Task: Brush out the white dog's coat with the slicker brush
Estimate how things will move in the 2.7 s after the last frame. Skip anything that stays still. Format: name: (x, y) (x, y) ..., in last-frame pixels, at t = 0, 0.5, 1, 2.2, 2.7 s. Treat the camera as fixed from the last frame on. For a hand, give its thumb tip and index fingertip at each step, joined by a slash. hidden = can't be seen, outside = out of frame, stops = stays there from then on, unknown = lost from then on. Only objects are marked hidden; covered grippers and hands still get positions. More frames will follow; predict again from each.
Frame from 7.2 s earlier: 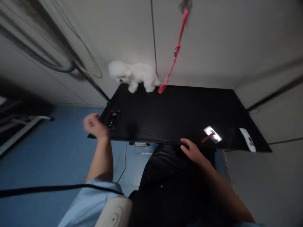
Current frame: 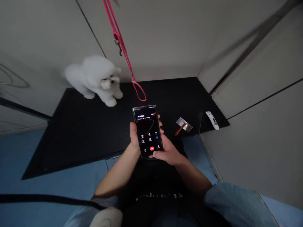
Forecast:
black smartphone: (148, 131) (152, 130) (159, 130) (164, 131) (166, 131)
left hand: (131, 123)/(157, 117) (131, 112)/(160, 117) (140, 112)/(167, 118) (148, 114)/(170, 123) (151, 123)/(164, 128)
right hand: (151, 153)/(149, 138) (154, 149)/(153, 137) (168, 134)/(158, 136) (168, 140)/(163, 134) (162, 139)/(164, 138)

